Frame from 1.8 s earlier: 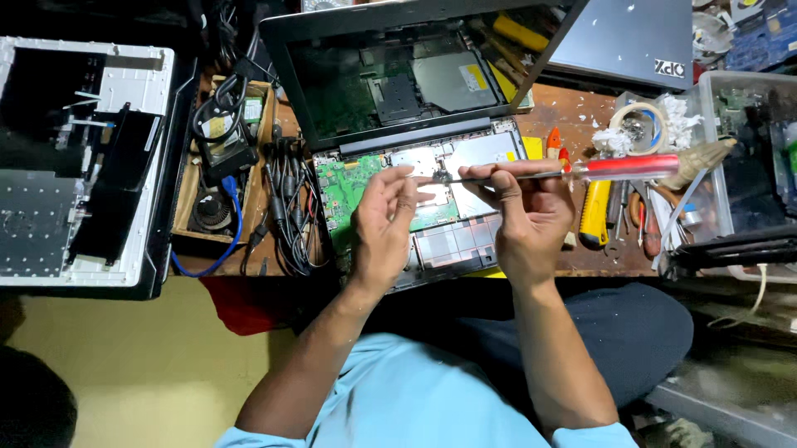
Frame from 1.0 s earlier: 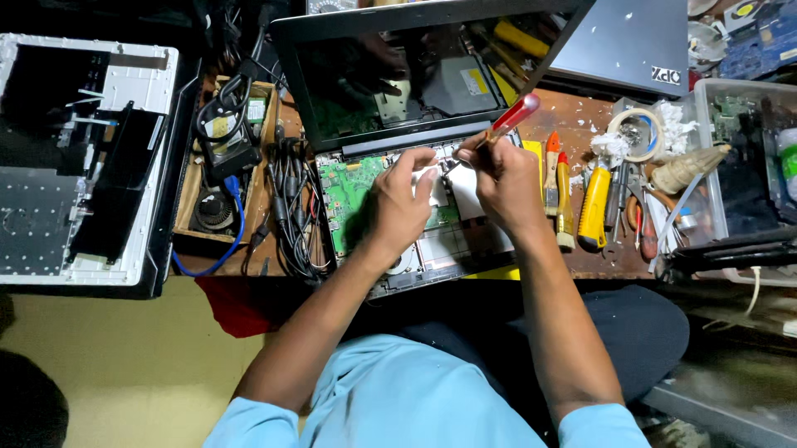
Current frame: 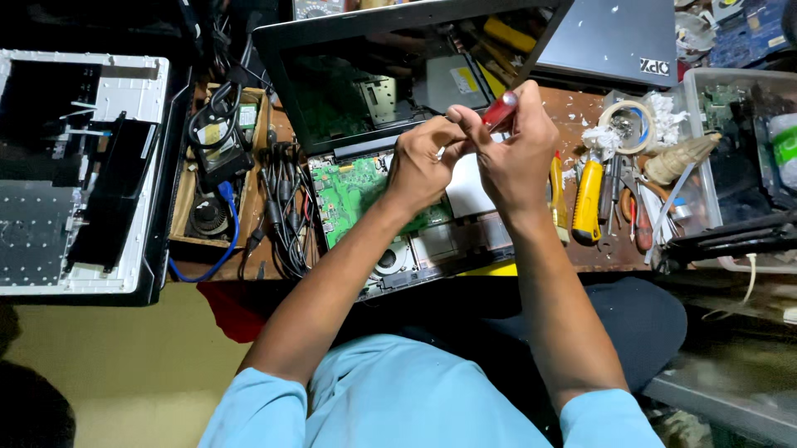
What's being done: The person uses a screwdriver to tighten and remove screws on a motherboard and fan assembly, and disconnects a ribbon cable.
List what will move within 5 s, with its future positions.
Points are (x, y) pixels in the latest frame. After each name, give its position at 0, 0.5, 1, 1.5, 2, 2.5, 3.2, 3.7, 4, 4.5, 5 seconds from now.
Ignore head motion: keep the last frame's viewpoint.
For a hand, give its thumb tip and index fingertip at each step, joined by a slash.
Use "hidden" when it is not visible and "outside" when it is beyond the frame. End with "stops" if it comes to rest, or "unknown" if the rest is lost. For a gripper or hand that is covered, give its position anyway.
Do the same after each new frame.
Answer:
red-handled screwdriver: (478, 128) (471, 130) (467, 120) (471, 119) (459, 120) (461, 118) (573, 191) (577, 197) (570, 203) (576, 214) (568, 213)
left hand: (470, 141)/(469, 142) (477, 148)/(476, 135) (454, 145)/(462, 152) (461, 136)/(468, 153) (452, 139)/(455, 161) (462, 144)/(464, 153) (470, 206)/(469, 178) (470, 206)/(476, 203) (457, 196)/(460, 199) (443, 196)/(448, 200) (439, 196)/(443, 199)
right hand: (453, 108)/(500, 123) (476, 110)/(486, 109) (465, 112)/(471, 100) (466, 111)/(478, 64) (456, 107)/(455, 86) (464, 109)/(470, 102) (526, 189)/(529, 185) (524, 193)/(526, 190) (528, 195)/(529, 191) (530, 199)/(534, 198) (526, 199)/(530, 198)

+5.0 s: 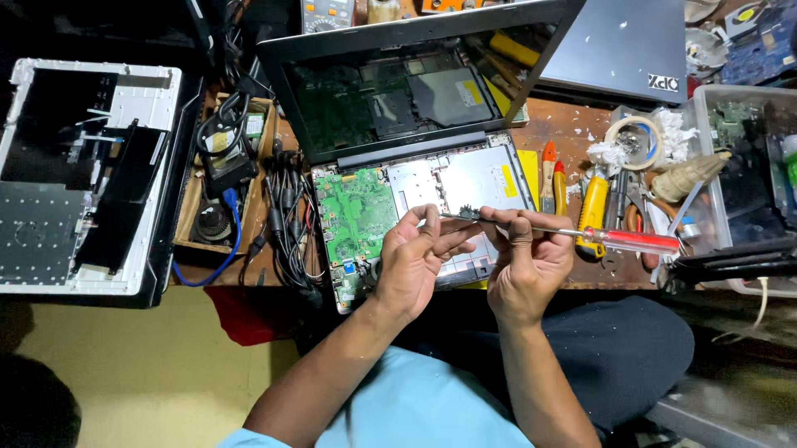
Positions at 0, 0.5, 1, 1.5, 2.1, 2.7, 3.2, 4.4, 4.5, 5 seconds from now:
red-handled screwdriver: (563, 230) (551, 223) (457, 221) (431, 221) (395, 212) (409, 218) (419, 208) (408, 217) (411, 221) (421, 222)
left hand: (434, 209)/(440, 212) (425, 217)/(423, 214) (365, 232)/(371, 220) (383, 242)/(388, 232) (397, 234)/(395, 236) (413, 229)/(413, 227) (413, 233)/(417, 215) (398, 232)/(416, 220) (404, 222)/(414, 244) (408, 234)/(427, 226)
right hand: (522, 215)/(526, 214) (495, 210)/(500, 211) (415, 233)/(415, 233) (407, 234)/(406, 235) (388, 232)/(382, 195) (387, 213)/(412, 199) (415, 204)/(416, 187) (404, 217)/(398, 198) (400, 216)/(416, 205) (398, 215)/(438, 212)

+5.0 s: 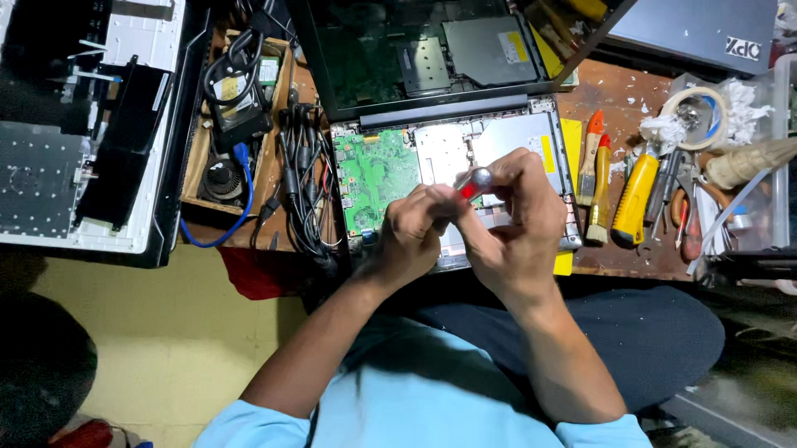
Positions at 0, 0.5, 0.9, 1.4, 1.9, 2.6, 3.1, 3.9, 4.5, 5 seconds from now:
red-handled screwdriver: (461, 199) (455, 197) (452, 193) (455, 196) (566, 194) (556, 202) (558, 204) (567, 212) (570, 213) (594, 207)
left hand: (438, 208)/(463, 202) (438, 205)/(449, 206) (430, 216)/(456, 206) (439, 205)/(453, 217) (460, 225)/(467, 218) (473, 224)/(465, 214) (475, 217)/(466, 215) (459, 204)/(462, 208) (469, 205)/(469, 208) (448, 210)/(458, 189)
right hand: (441, 192)/(489, 192) (448, 191)/(477, 188) (450, 192)/(450, 178) (445, 190)/(470, 188) (589, 176)/(580, 164) (515, 201)/(514, 203) (512, 204)/(513, 205) (541, 202)/(540, 203) (543, 202)/(542, 206) (548, 201)/(551, 204)

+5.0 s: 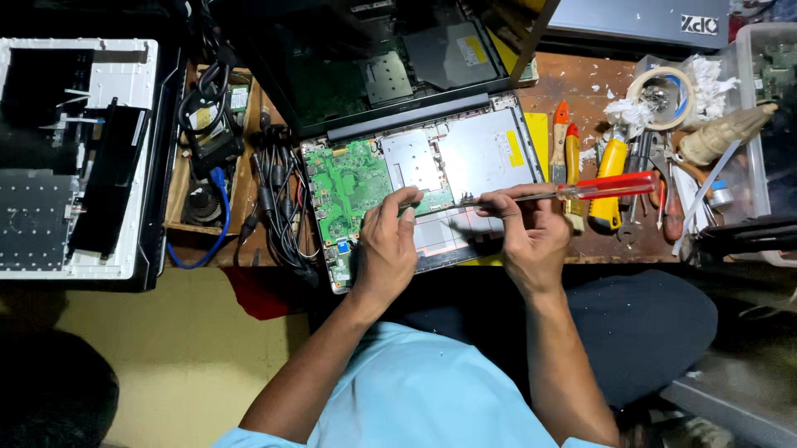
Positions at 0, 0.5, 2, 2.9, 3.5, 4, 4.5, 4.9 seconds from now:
red-handled screwdriver: (543, 195) (488, 200) (372, 211) (410, 210) (439, 208) (446, 209) (441, 211) (440, 211)
left hand: (407, 212)/(415, 192) (311, 211)/(318, 196) (287, 252)/(298, 242) (330, 242)/(332, 250) (322, 244)/(329, 243) (341, 251)/(331, 255) (337, 253)/(333, 244) (337, 255)/(333, 253)
right hand: (500, 193)/(503, 197) (438, 206)/(440, 204) (332, 234)/(330, 233) (367, 228)/(365, 229) (393, 222)/(394, 221) (399, 223)/(401, 221) (392, 228)/(394, 225) (390, 228)/(394, 227)

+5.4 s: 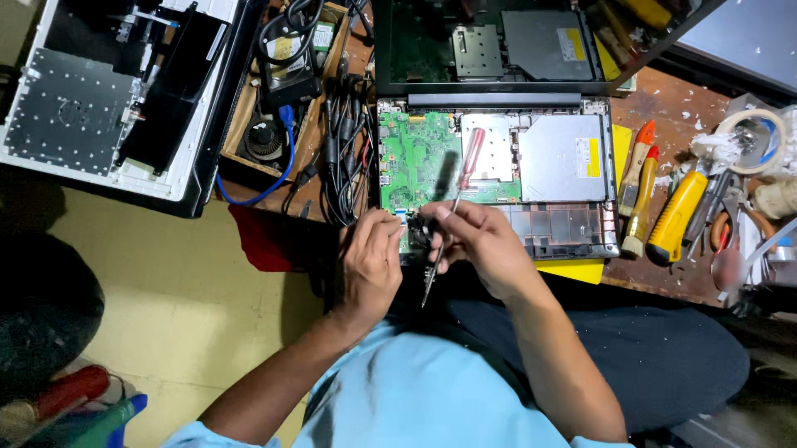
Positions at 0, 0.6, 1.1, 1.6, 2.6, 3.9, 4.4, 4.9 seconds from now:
red-handled screwdriver: (453, 212) (436, 214) (435, 212) (435, 213) (434, 214) (437, 214) (437, 215) (418, 217)
left hand: (401, 227)/(400, 228) (401, 228)/(399, 222) (401, 228)/(400, 217) (403, 229)/(401, 217) (402, 228)/(400, 218) (402, 227)/(399, 218) (391, 222)/(399, 211) (392, 221)/(398, 219)
right hand: (439, 209)/(424, 211) (420, 216)/(408, 213) (419, 215)/(406, 215) (420, 216)/(410, 215) (420, 214)/(411, 214) (423, 217)/(412, 216) (423, 219)/(412, 218) (412, 228)/(414, 228)

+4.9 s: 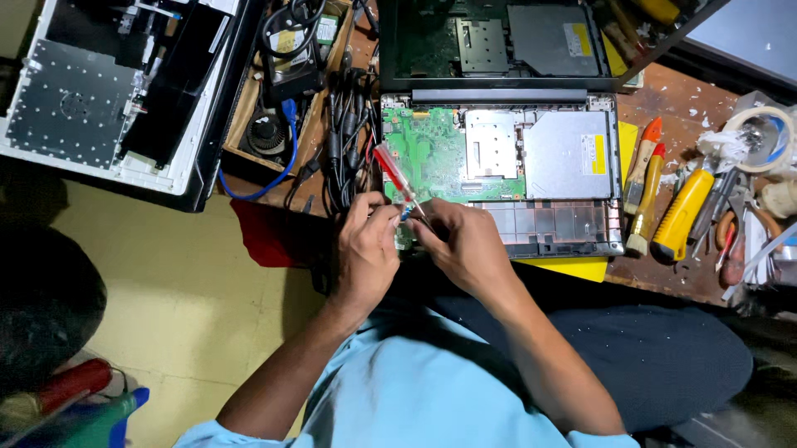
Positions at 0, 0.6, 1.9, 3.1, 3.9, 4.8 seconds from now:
red-handled screwdriver: (421, 213) (406, 211) (406, 208) (457, 146) (422, 187) (414, 195)
small ribbon cable with blue tab: (405, 213) hidden hidden hidden (389, 191) hidden
left hand: (395, 216)/(400, 214) (393, 218)/(397, 211) (395, 225)/(396, 216) (381, 196)/(375, 198) (379, 199)/(383, 186) (415, 197)/(413, 195)
right hand: (414, 224)/(417, 224) (411, 224)/(410, 219) (413, 224)/(408, 215) (444, 174)/(434, 162) (418, 195)/(409, 193) (390, 194)/(431, 188)

